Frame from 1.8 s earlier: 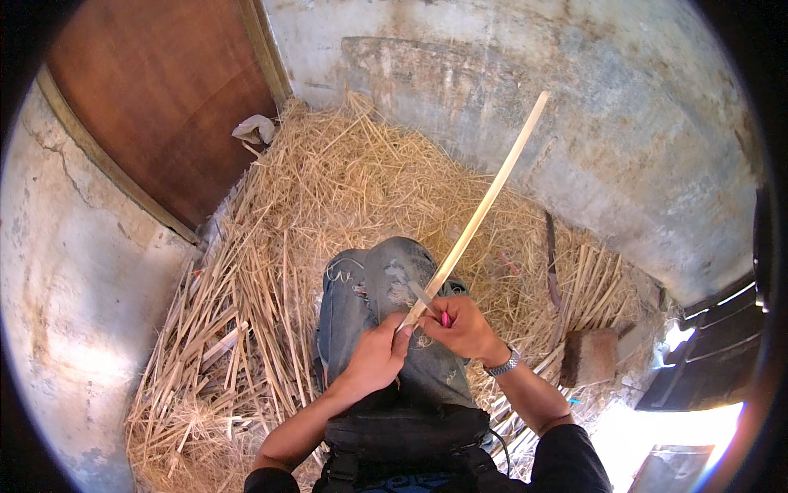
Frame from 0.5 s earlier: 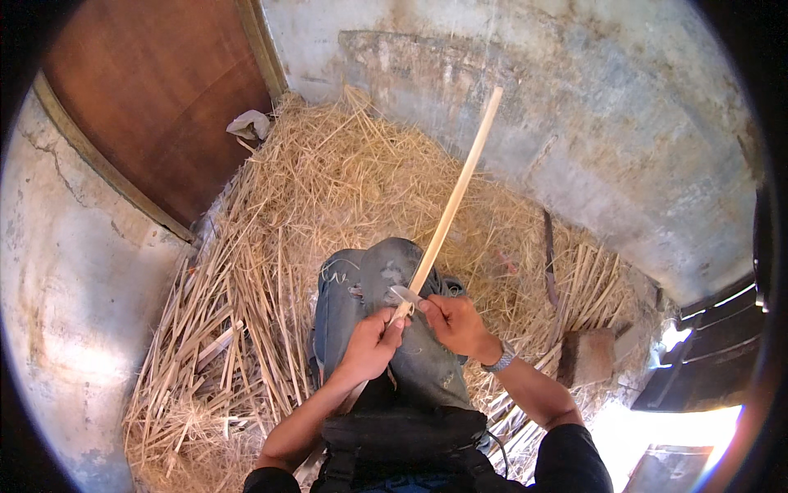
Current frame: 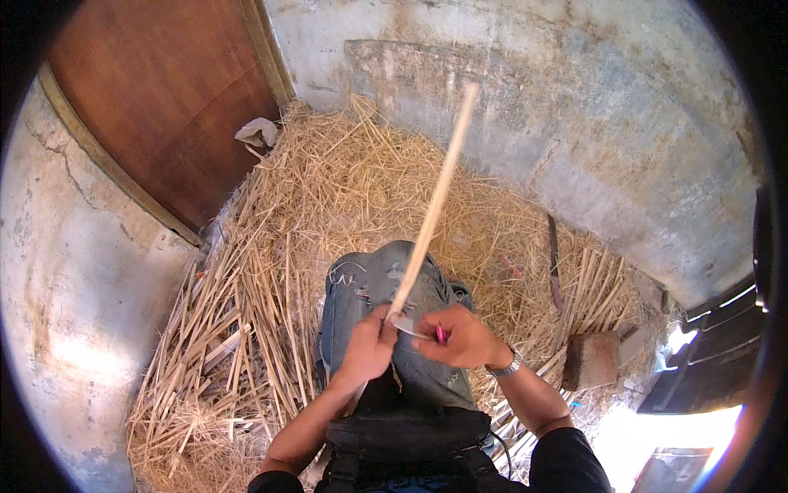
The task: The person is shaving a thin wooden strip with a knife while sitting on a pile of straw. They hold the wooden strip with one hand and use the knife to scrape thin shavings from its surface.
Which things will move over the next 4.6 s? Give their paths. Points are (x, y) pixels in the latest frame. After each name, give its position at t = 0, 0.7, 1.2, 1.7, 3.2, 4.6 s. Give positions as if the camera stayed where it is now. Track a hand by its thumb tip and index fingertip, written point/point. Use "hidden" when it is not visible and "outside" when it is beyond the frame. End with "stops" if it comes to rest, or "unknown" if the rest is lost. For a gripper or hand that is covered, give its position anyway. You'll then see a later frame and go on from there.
long thin wooden strip: (421, 246) (425, 294) (433, 284) (431, 284) (428, 271) (426, 287)
small knife with pink handle: (426, 332) (448, 288) (437, 310) (444, 325) (436, 325) (446, 286)
left hand: (398, 319)/(398, 315) (401, 325)/(410, 340) (401, 326)/(411, 341) (402, 326)/(416, 338) (403, 320)/(418, 333) (396, 325)/(418, 330)
right hand: (417, 339)/(433, 337) (441, 280)/(452, 293) (436, 312)/(449, 326) (439, 331)/(453, 348) (419, 324)/(434, 330) (446, 296)/(435, 282)

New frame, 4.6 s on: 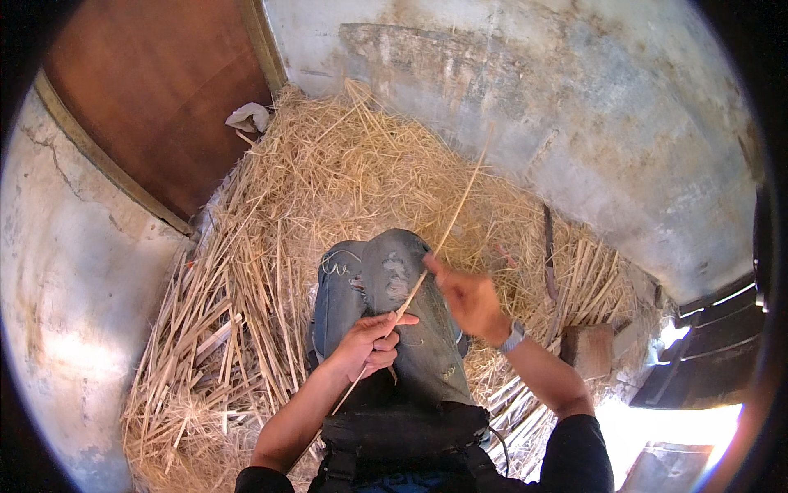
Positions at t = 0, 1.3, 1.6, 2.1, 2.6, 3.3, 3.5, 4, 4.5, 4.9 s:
long thin wooden strip: (422, 277) (420, 271) (423, 272) (437, 249) (418, 248) (431, 262) (426, 263) (403, 302) (386, 315) (374, 322)
small knife with pink handle: (443, 276) (415, 306) (424, 311) (426, 304) (452, 274) (421, 305) (428, 289) (472, 219) (504, 197) (596, 175)
left hand: (392, 316)/(414, 321) (388, 312)/(413, 317) (386, 317)/(413, 320) (399, 319)/(412, 317) (388, 312)/(402, 310) (399, 317)/(413, 319) (397, 319)/(410, 321) (361, 353)/(375, 349) (322, 377)/(338, 373) (304, 396)/(317, 392)
right hand: (444, 286)/(432, 272) (427, 313)/(414, 293) (432, 316)/(415, 300) (412, 314)/(421, 309) (437, 297)/(439, 299) (420, 311)/(439, 311) (424, 293)/(443, 294) (469, 222)/(479, 228) (492, 203)/(501, 206) (594, 176)/(591, 187)

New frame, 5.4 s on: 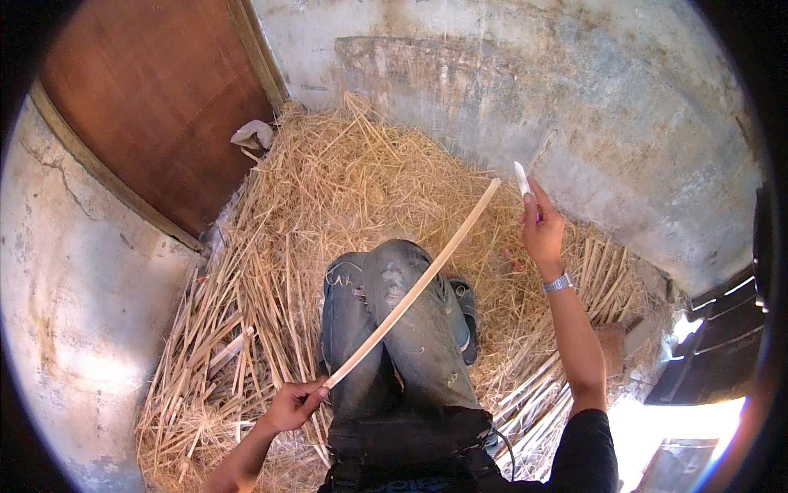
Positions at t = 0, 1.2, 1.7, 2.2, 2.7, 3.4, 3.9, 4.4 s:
long thin wooden strip: (392, 319) (386, 325) (397, 319) (410, 311) (425, 283) (420, 258) (408, 245) (432, 267)
small knife with pink handle: (528, 195) (485, 219) (474, 238) (487, 240) (422, 304) (454, 284) (425, 359) (452, 254)
left hand: (325, 394)/(331, 382) (323, 393)/(322, 382) (332, 397)/(332, 386) (343, 390)/(345, 377) (381, 353)/(384, 340) (388, 329)/(391, 307) (389, 309)/(390, 288) (407, 312)/(422, 301)
right hand: (527, 199)/(527, 190) (489, 224)/(486, 206) (477, 244)/(474, 225) (482, 252)/(479, 233) (436, 313)/(417, 294) (437, 301)/(441, 284) (419, 358)/(432, 353) (459, 265)/(453, 244)

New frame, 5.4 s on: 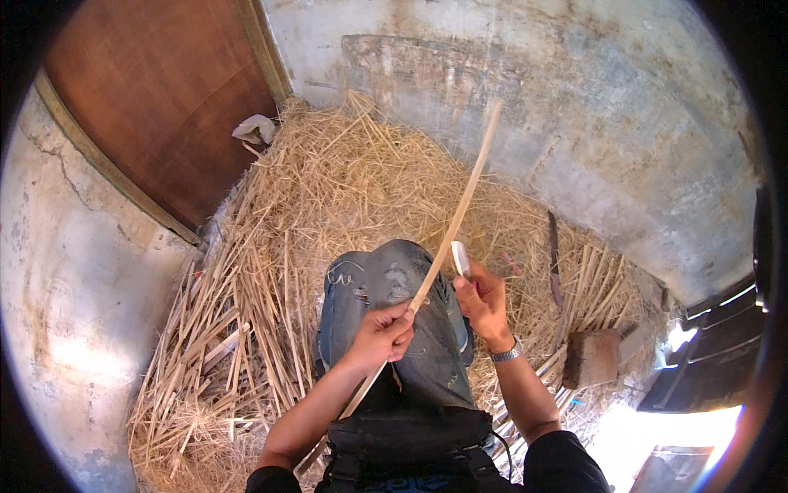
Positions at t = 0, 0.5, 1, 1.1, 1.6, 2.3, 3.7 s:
long thin wooden strip: (435, 267) (445, 277) (432, 284) (431, 284) (424, 298) (397, 332) (396, 334)
small knife with pink handle: (465, 274) (444, 330) (482, 299) (462, 311) (424, 325) (487, 221) (496, 207)
left hand: (411, 314)/(424, 304) (414, 321)/(423, 308) (396, 345)/(408, 338) (398, 343)/(410, 345) (398, 339)/(412, 347) (335, 408)/(348, 412) (320, 410)/(330, 404)
right hand: (450, 285)/(446, 271) (433, 334)/(437, 330) (486, 303)/(475, 304) (460, 313)/(455, 314) (425, 331)/(441, 327) (482, 227)/(489, 226) (504, 218)/(496, 203)

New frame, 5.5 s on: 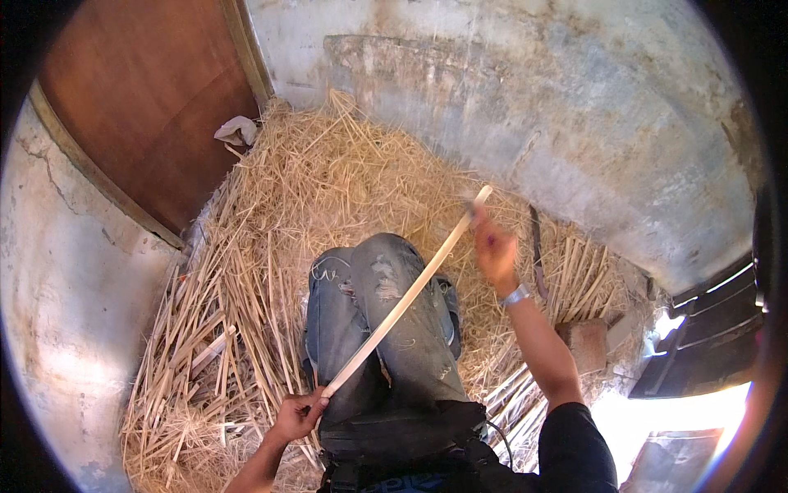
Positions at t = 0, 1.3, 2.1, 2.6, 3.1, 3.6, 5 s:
long thin wooden strip: (390, 319) (409, 281) (411, 284) (406, 293) (407, 294) (414, 281) (428, 263)
small knife with pink handle: (478, 217) (466, 223) (505, 235) (429, 268) (410, 303) (450, 289) (429, 317)
left hand: (326, 405)/(326, 395) (375, 346)/(376, 333) (369, 339)/(389, 341) (372, 340)/(390, 343) (380, 333)/(397, 335) (381, 339)/(397, 338) (396, 335)/(400, 321)
right hand: (470, 246)/(462, 233) (457, 246)/(451, 238) (496, 244)/(495, 229) (433, 278)/(421, 260) (426, 311)/(416, 295) (439, 303)/(437, 285) (410, 327)/(425, 328)

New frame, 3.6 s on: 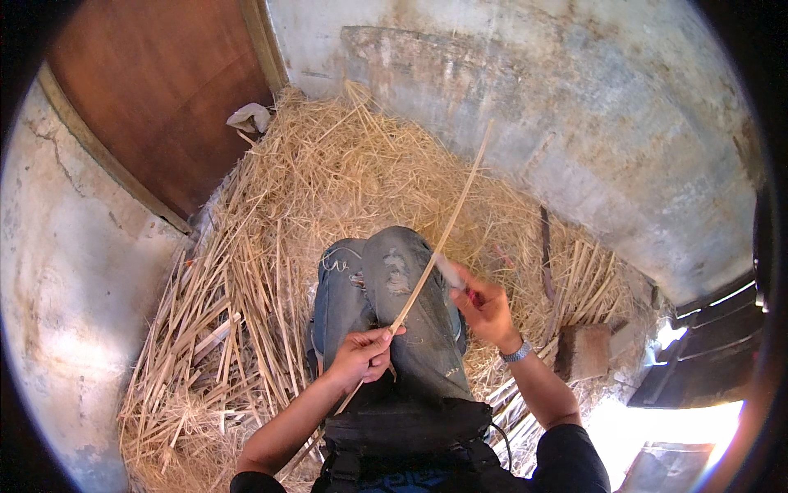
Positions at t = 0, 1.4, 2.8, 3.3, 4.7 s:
long thin wooden strip: (425, 275) (440, 258) (432, 269) (431, 266) (421, 250)
small knife with pink handle: (461, 285) (438, 312) (469, 227) (428, 280) (422, 265)
left hand: (389, 333)/(405, 331) (405, 329)/(409, 315) (389, 344)/(386, 323) (391, 342)/(388, 327) (396, 320)/(395, 320)
right hand: (449, 298)/(448, 280) (419, 321)/(434, 323) (473, 227)/(473, 244) (430, 283)/(443, 294) (425, 265)/(433, 279)

